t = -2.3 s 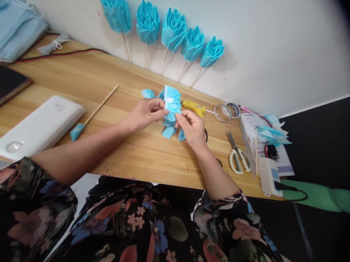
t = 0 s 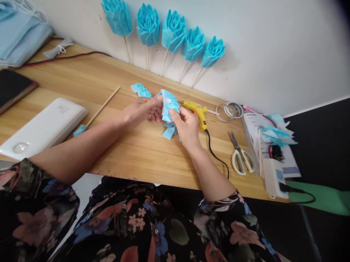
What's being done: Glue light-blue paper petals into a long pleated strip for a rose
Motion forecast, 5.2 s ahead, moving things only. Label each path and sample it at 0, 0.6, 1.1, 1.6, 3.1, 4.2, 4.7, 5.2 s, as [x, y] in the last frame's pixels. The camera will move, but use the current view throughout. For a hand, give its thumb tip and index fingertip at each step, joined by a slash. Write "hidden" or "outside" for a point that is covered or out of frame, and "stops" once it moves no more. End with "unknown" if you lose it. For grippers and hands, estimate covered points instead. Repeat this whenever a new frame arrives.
left hand: [166, 94]/[163, 113] [169, 110]/[160, 114] [171, 112]/[160, 116] [170, 109]/[160, 114] [170, 110]/[159, 115] [172, 113]/[161, 117] [169, 111]/[160, 115] [170, 110]/[159, 112]
right hand: [168, 108]/[170, 119] [168, 107]/[171, 117] [168, 108]/[173, 121] [164, 112]/[169, 122] [168, 110]/[170, 119] [168, 110]/[170, 119] [176, 106]/[174, 120] [175, 105]/[174, 118]

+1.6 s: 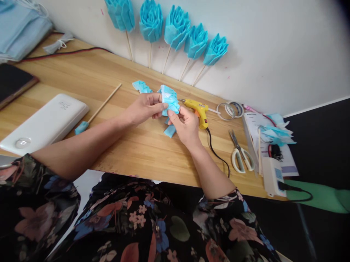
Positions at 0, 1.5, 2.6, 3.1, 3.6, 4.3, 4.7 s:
light-blue pleated petal strip: [170, 100] [171, 100] [171, 101] [171, 103] [169, 101] [165, 92] [164, 92]
left hand: [172, 106]/[162, 111] [172, 108]/[161, 112] [174, 111]/[163, 114] [171, 109]/[162, 112] [172, 108]/[161, 110] [164, 96]/[157, 101] [164, 96]/[156, 100]
right hand: [166, 109]/[170, 120] [170, 108]/[172, 117] [170, 107]/[172, 117] [178, 103]/[175, 117] [178, 103]/[176, 116] [182, 100]/[180, 113] [177, 101]/[180, 109]

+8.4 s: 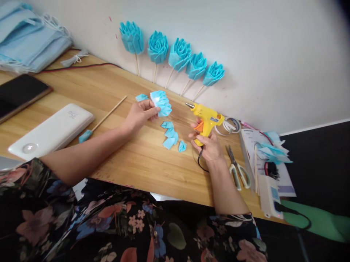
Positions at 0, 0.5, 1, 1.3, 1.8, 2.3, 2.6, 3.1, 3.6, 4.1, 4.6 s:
light-blue pleated petal strip: [161, 103] [162, 103] [164, 104] [164, 104] [163, 104] [162, 103] [159, 100] [155, 94] [156, 94] [161, 100] [164, 101]
yellow hot glue gun: [207, 117] [199, 124] [194, 125] [192, 125] [196, 125] [201, 122] [199, 123] [196, 124] stops
folded light-blue petal: [167, 125] [167, 125] [167, 125] [167, 125] [167, 125] [167, 125] [167, 125] [167, 125] [167, 125] [179, 117] [178, 117]
left hand: [161, 109]/[156, 112] [163, 108]/[156, 113] [165, 110]/[160, 116] [166, 110]/[160, 116] [165, 108]/[159, 114] [164, 106]/[157, 114] [161, 101]/[153, 109] [155, 92]/[149, 102] [156, 92]/[149, 102] [162, 104]/[157, 109] [166, 109]/[163, 112]
right hand: [196, 136]/[196, 126] [195, 131]/[190, 132] [190, 131]/[187, 133] [188, 132]/[185, 134] [192, 130]/[189, 134] [195, 127]/[194, 129] [199, 124]/[199, 128] [186, 123]/[180, 123] [171, 123]/[164, 122] [178, 117]/[181, 110] [176, 117]/[179, 113]

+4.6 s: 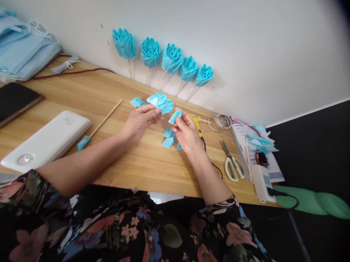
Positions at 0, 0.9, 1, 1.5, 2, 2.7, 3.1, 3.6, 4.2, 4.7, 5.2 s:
light-blue pleated petal strip: [161, 103] [164, 106] [164, 106] [164, 109] [166, 112] [166, 111] [165, 112] [168, 112] [168, 111] [175, 110] [167, 109]
left hand: [163, 110]/[161, 113] [167, 114]/[165, 115] [168, 114]/[165, 116] [169, 118]/[166, 117] [170, 122]/[167, 119] [169, 121]/[163, 124] [167, 120]/[160, 124] [168, 120]/[161, 125] [167, 123]/[162, 126] [164, 113]/[165, 121] [160, 100]/[161, 110]
right hand: [174, 117]/[175, 113] [172, 118]/[173, 116] [172, 118]/[173, 117] [169, 120]/[170, 120] [167, 122]/[168, 119] [168, 121]/[168, 117] [172, 119]/[169, 116] [172, 119]/[169, 115] [169, 122]/[168, 118] [179, 116]/[175, 115] [179, 124]/[171, 118]

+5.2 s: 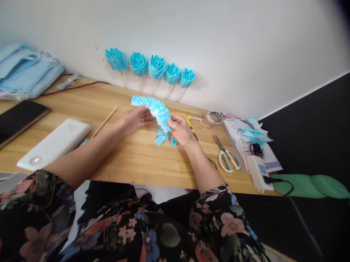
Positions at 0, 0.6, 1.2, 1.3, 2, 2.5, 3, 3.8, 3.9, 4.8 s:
left hand: [150, 102]/[153, 111] [162, 108]/[162, 101] [154, 106]/[153, 114] [158, 109]/[155, 120] [161, 117]/[156, 125] [162, 123]/[155, 125] [159, 120]/[154, 124] [160, 117]/[155, 123] [161, 117]/[155, 123] [158, 117]/[152, 120]
right hand: [166, 120]/[161, 117] [165, 118]/[162, 117] [163, 117]/[163, 118] [163, 118]/[163, 117] [163, 117]/[163, 118] [161, 119]/[161, 115] [176, 108]/[174, 118] [167, 113]/[167, 110] [164, 115]/[165, 110] [188, 110]/[185, 110]

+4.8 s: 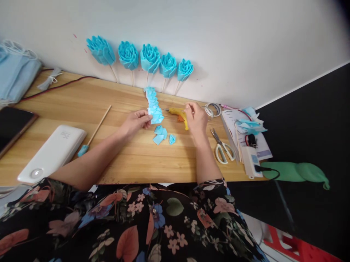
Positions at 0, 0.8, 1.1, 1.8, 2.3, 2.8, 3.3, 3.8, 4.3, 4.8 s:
yellow hot glue gun: [179, 114] [186, 106] [199, 99] [176, 127] [174, 128] [174, 128] [178, 127] [193, 116] [190, 118] [187, 120]
left hand: [155, 117]/[149, 120] [156, 114]/[148, 119] [155, 113]/[148, 118] [154, 113]/[149, 118] [154, 113]/[148, 118] [154, 113]/[148, 118] [153, 113]/[147, 119] [153, 113]/[146, 118] [152, 112]/[146, 117] [151, 111]/[146, 117]
right hand: [186, 106]/[183, 106] [187, 116]/[189, 111] [196, 108]/[194, 107] [176, 130]/[172, 132] [174, 132]/[170, 138] [174, 133]/[171, 139] [177, 132]/[175, 139] [193, 117]/[192, 125] [174, 118]/[176, 122] [160, 124]/[163, 126]

